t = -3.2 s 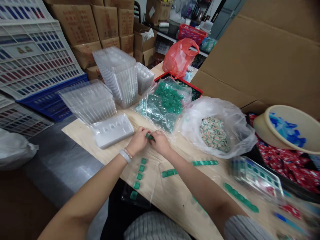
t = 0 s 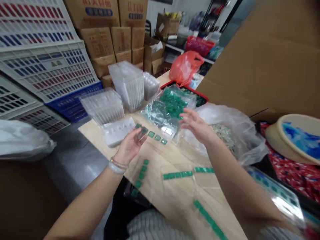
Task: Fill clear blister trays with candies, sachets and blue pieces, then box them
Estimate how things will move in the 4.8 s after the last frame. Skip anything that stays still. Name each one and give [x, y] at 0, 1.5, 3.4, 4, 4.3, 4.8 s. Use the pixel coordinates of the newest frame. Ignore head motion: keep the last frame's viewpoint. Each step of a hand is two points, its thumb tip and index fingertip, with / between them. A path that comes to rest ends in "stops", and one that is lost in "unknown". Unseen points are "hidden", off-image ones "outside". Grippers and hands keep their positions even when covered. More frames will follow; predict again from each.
clear lid with green candies: [151, 135] outside outside stops
clear lid with green candies: [141, 177] hidden outside outside outside [309, 216]
right hand: [186, 119]/[186, 112] outside outside outside outside outside

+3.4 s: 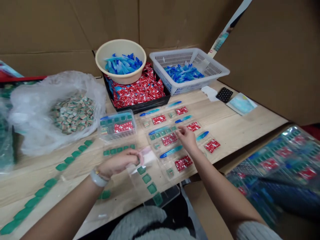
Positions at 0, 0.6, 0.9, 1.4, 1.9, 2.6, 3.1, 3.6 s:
clear lid with green candies: [146, 179] [157, 156] [157, 158] [151, 115] stops
clear lid with green candies: [119, 150] [119, 150] [119, 150] [119, 150] [119, 150] [121, 166] [145, 172] [182, 159]
left hand: [138, 163]/[140, 165] [148, 148]/[151, 147] [153, 146]/[155, 141] [155, 135]/[156, 125] [155, 140]/[154, 128] outside/[102, 217] [148, 168]/[150, 164] [178, 191]/[180, 176]
right hand: [175, 130]/[177, 127] [160, 134]/[154, 126] [161, 140]/[155, 134] [163, 115]/[168, 113] [159, 119]/[157, 118] [132, 183]/[126, 163] [164, 189]/[161, 175] [194, 164]/[194, 155]

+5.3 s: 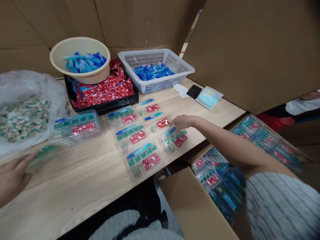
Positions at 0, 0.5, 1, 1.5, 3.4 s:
clear lid with green candies: hidden hidden [156, 136] [159, 136] [156, 124]
right hand: [172, 123]/[173, 123] [169, 152]/[166, 137] [173, 139]/[174, 124] [172, 130]/[172, 123] unknown

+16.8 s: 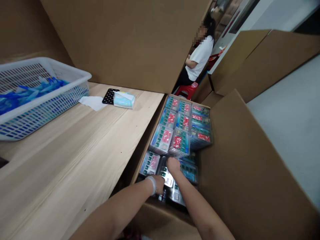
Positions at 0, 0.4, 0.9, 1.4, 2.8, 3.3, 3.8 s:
left hand: [164, 195]/[165, 185] [97, 179]/[110, 185] unknown
right hand: [168, 160]/[169, 162] [115, 175]/[114, 163] unknown

